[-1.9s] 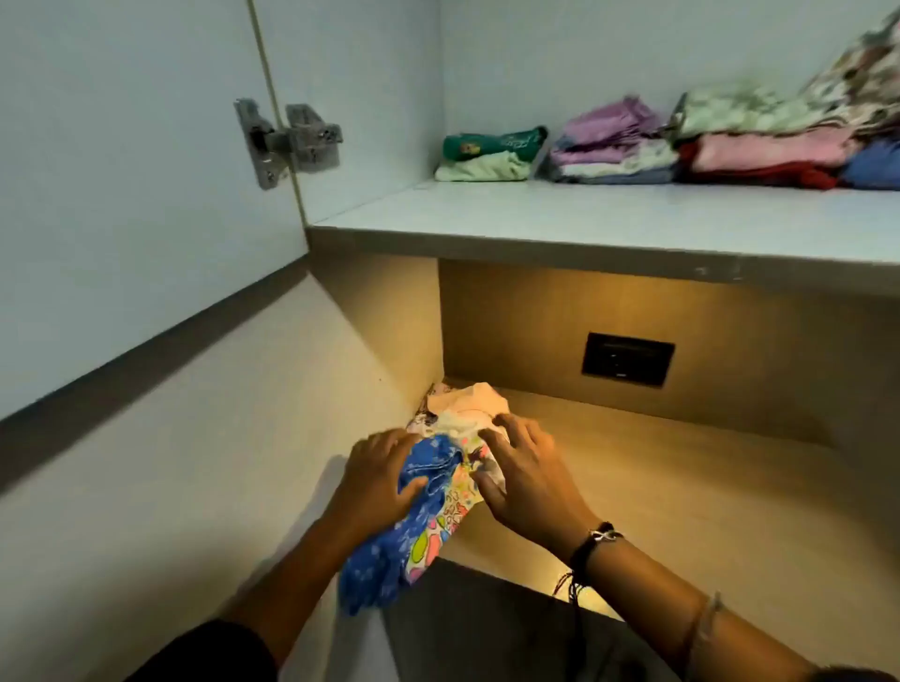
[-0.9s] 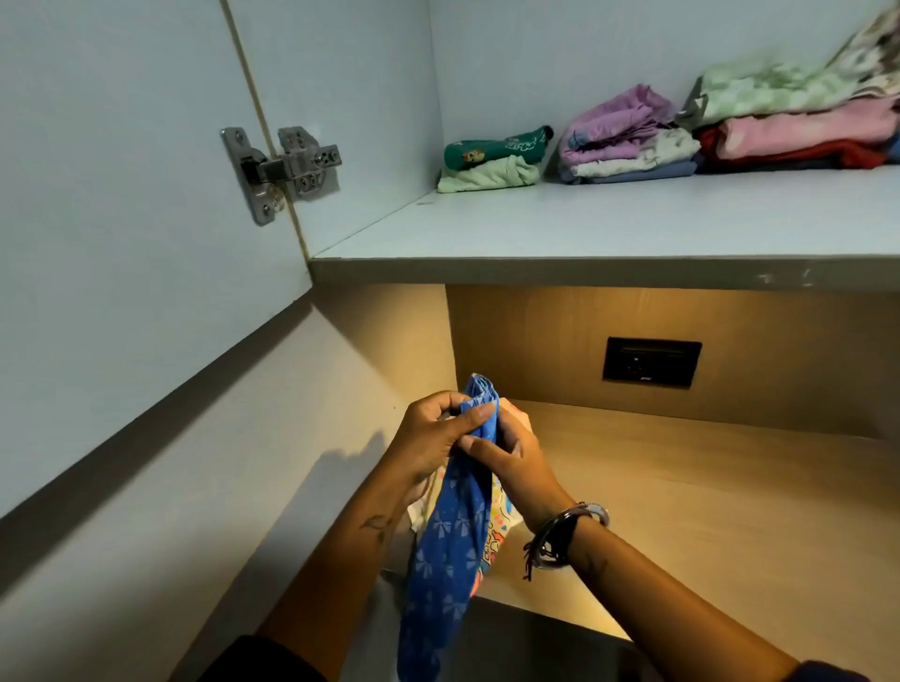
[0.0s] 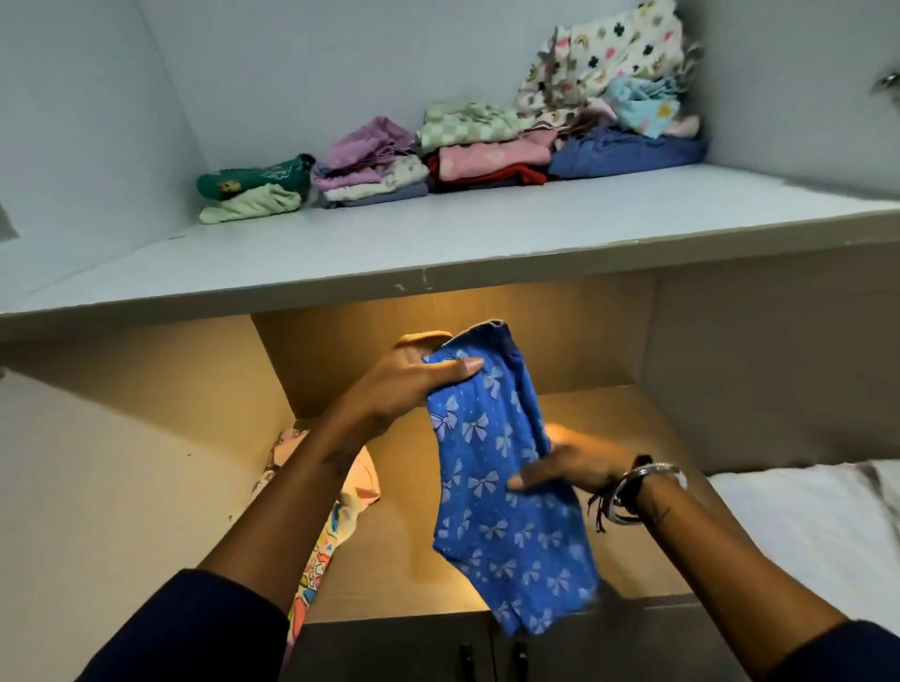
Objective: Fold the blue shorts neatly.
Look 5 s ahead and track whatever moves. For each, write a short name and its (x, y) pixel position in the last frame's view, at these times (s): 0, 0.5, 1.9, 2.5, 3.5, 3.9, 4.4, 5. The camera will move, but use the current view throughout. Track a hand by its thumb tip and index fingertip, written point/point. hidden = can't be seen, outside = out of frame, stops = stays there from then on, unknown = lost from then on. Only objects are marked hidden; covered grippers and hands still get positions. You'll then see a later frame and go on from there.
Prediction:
blue bow-print shorts: (499, 478) (503, 509) (559, 503) (541, 503) (556, 503) (588, 507) (688, 514) (654, 493)
white printed T-shirt: (321, 548) (321, 548) (321, 548) (321, 548) (321, 548) (321, 548) (321, 548) (271, 532)
left hand: (479, 362)/(470, 372) (379, 475)/(388, 470) (522, 476)/(529, 496) (483, 496)/(484, 504) (526, 503)/(501, 507) (578, 496)/(579, 494) (668, 518)/(655, 502) (335, 494)/(326, 463)
right hand: (506, 479)/(495, 460) (609, 521)/(610, 522) (619, 489)/(615, 482) (501, 548)/(506, 542) (565, 519)/(593, 511) (587, 512)/(600, 519) (696, 521)/(701, 505) (428, 525)/(438, 491)

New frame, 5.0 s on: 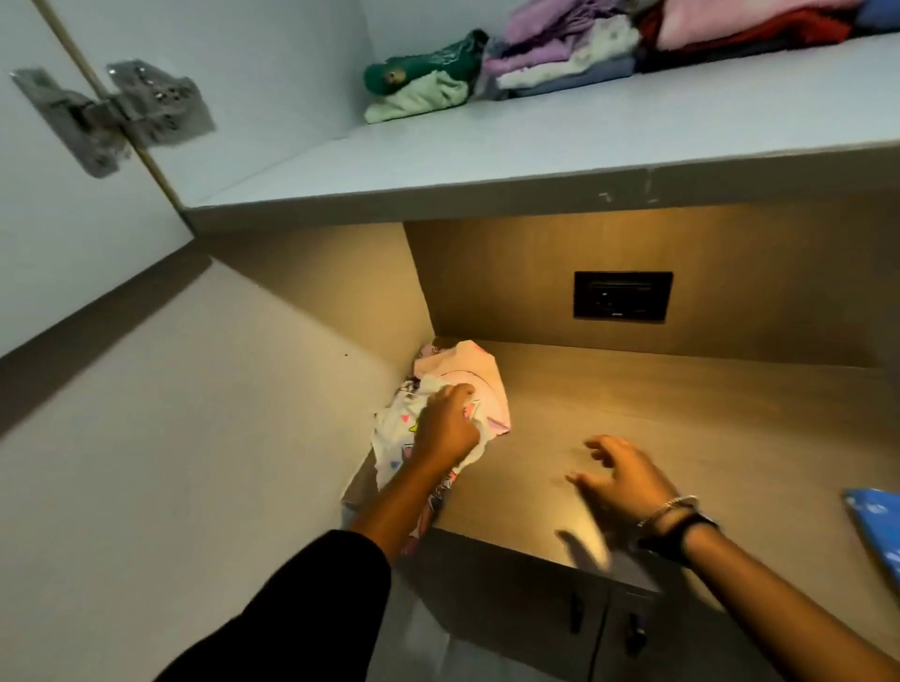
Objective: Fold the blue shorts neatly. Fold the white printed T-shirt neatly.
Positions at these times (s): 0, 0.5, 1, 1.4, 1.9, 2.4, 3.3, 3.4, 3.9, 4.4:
white printed T-shirt: (415, 443) (429, 458) (430, 471) (440, 464) (564, 467) (662, 353) (628, 487) (630, 489) (643, 500) (667, 505)
left hand: (474, 422)/(468, 389) (411, 418)/(409, 416) (433, 422)/(441, 408) (437, 404)/(441, 393) (473, 432)/(467, 413) (551, 301)/(552, 296) (541, 433)/(537, 419) (536, 427)/(530, 399) (593, 580)/(598, 508) (557, 607)/(624, 519)
right hand: (569, 480)/(583, 447) (452, 409)/(451, 399) (466, 452)/(486, 462) (489, 468)/(499, 454) (668, 418)/(670, 413) (863, 293)/(817, 288) (747, 438)/(747, 425) (752, 429)/(757, 408) (677, 487)/(693, 461) (650, 622)/(646, 535)

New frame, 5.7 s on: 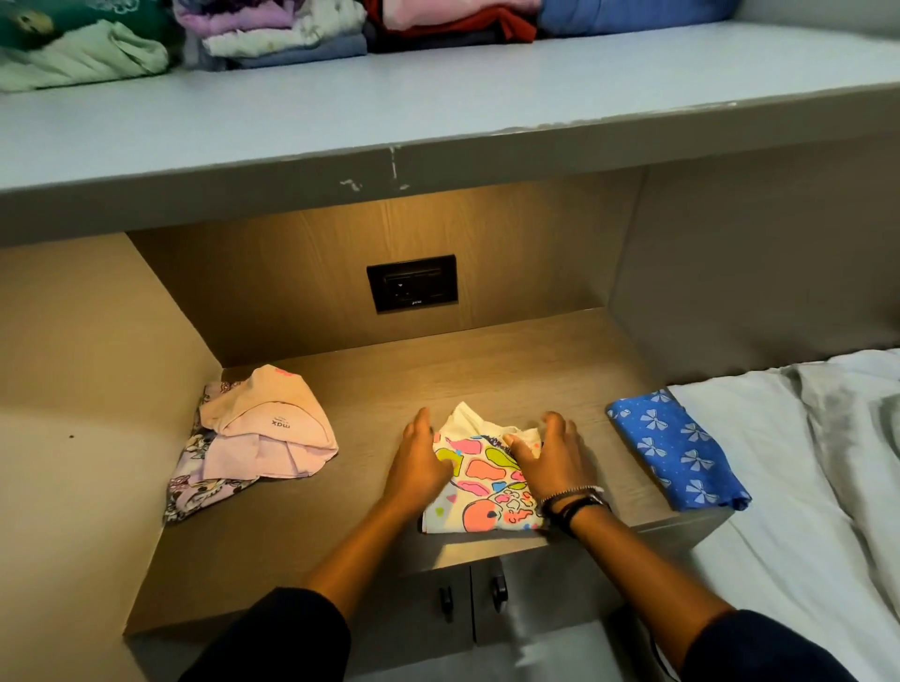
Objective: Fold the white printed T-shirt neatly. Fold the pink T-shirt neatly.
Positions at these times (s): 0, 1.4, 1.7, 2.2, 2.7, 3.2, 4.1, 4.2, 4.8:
white printed T-shirt: (482, 478) (463, 487) (465, 484) (488, 473) (643, 417) (665, 453) hidden hidden (678, 445)
pink T-shirt: (269, 425) (269, 425) (269, 425) (269, 425) (269, 425) (269, 425) (253, 422) (259, 422) (290, 398)
left hand: (458, 458)/(428, 408) (412, 468)/(416, 483) (392, 463)/(355, 470) (485, 455)/(488, 458) (632, 394)/(650, 402) (662, 438)/(664, 413) (226, 488)/(215, 438) (232, 468)/(228, 420) (244, 341)/(240, 343)
right hand: (509, 438)/(537, 424) (478, 486)/(501, 470) (475, 493)/(497, 496) (495, 496)/(512, 511) (678, 414)/(681, 403) (684, 456)/(677, 427) (277, 462)/(294, 439) (288, 447)/(301, 441) (384, 326)/(381, 327)

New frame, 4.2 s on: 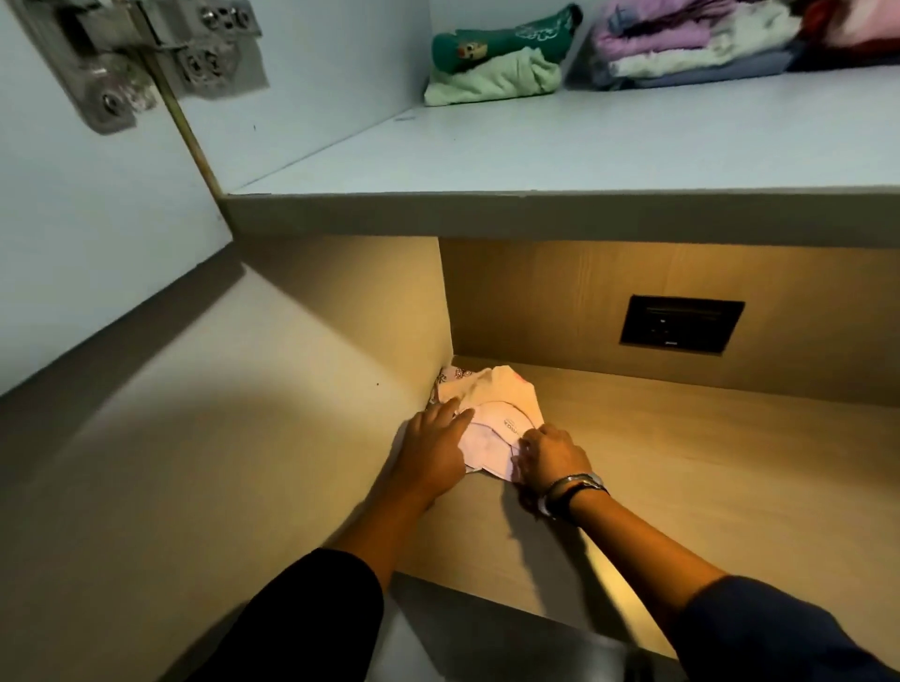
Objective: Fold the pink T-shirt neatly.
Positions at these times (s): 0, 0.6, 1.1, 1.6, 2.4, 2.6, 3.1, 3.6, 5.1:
pink T-shirt: (492, 418) (550, 409) (744, 564) (733, 558) (717, 610) (731, 608) (691, 580) (680, 572) (730, 618)
left hand: (461, 452)/(466, 407) (534, 345)/(531, 345) (645, 425)/(634, 424) (639, 423)/(645, 423) (659, 543)/(644, 508) (651, 540)/(637, 535) (601, 538)/(592, 531) (584, 552)/(576, 546) (661, 668)/(683, 613)
right hand: (516, 452)/(524, 449) (668, 365)/(660, 365) outside (841, 458)/(842, 467) (786, 554)/(773, 513) (798, 531)/(791, 529) (704, 515)/(704, 494) outside/(646, 645) outside/(758, 663)

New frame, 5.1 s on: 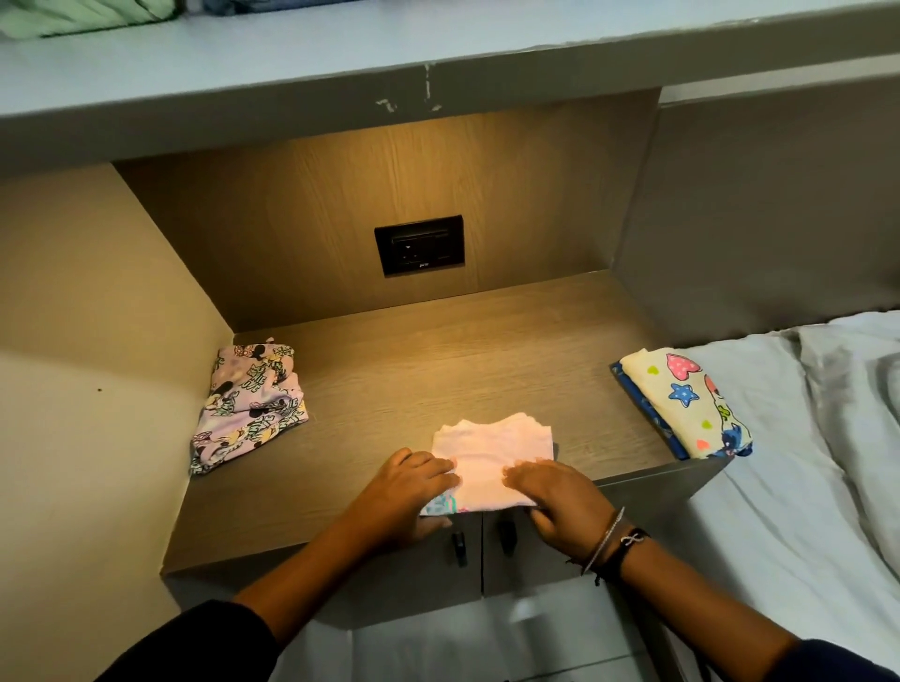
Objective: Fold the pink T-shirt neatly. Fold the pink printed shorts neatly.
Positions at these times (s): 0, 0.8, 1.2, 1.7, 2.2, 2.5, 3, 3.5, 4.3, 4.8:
pink T-shirt: (489, 461) (480, 449) (496, 448) (704, 359) (705, 386) stops
pink Minnie Mouse print shorts: (249, 402) (249, 402) (249, 402) (249, 402) (249, 402) (249, 402) (258, 383) (300, 399) (385, 402) (399, 434)
left hand: (449, 521)/(460, 474) (432, 428)/(405, 424) (483, 448)/(480, 447) (668, 357)/(662, 352) (663, 397)/(675, 349) (555, 383)/(543, 348) (260, 412)/(235, 379) (300, 398)/(288, 390) (330, 348)/(344, 340) (366, 345)/(373, 343)
right hand: (527, 511)/(505, 483) (487, 458)/(494, 411) (491, 466)/(500, 454) (671, 367)/(676, 368) (688, 387)/(697, 363) (678, 381)/(686, 362) (285, 406)/(306, 395) (288, 353)/(297, 368) (461, 288)/(460, 307) (475, 283)/(469, 311)

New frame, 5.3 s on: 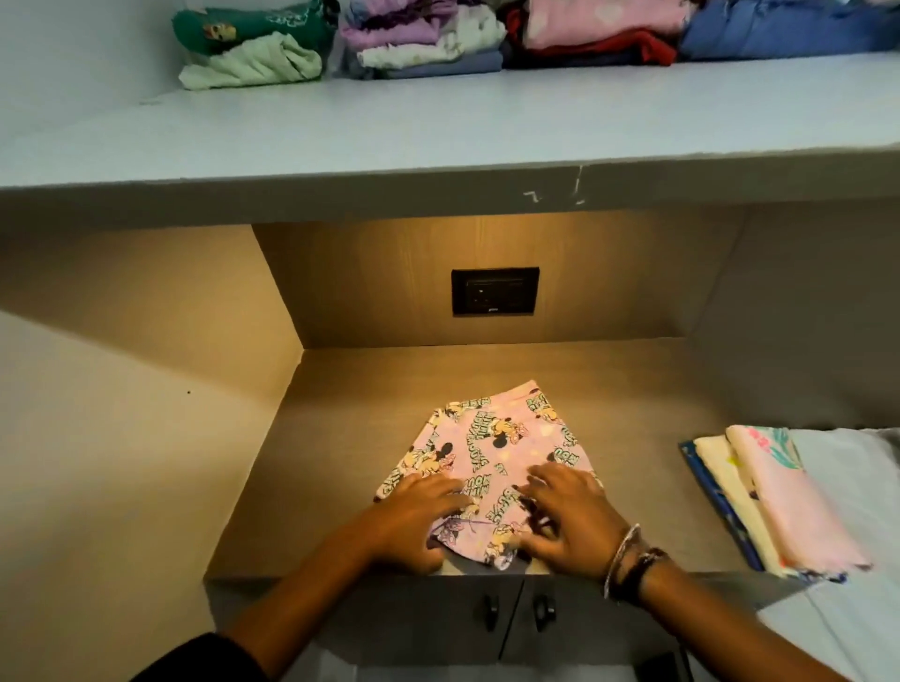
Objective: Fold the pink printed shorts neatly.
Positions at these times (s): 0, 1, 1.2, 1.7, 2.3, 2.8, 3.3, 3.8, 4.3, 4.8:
pink Minnie Mouse print shorts: (488, 471) (521, 494) (538, 494) (512, 502) (499, 486) (528, 518) (508, 498) (533, 502) (803, 463) (771, 485)
left hand: (446, 554)/(475, 495) (499, 432)/(493, 409) (510, 459)/(513, 425) (479, 590)/(493, 503) (518, 556)/(522, 531) (501, 523)/(515, 494) (468, 492)/(466, 490) (513, 492)/(510, 495) (797, 381)/(742, 390) (773, 455)/(701, 450)
right hand: (507, 539)/(515, 489) (605, 506)/(608, 531) (612, 502)/(615, 517) (552, 504)/(569, 471) (547, 519)/(522, 472) (568, 508)/(564, 513) (533, 478)/(556, 489) (556, 511)/(564, 506) (820, 484)/(820, 496) (898, 525)/outside

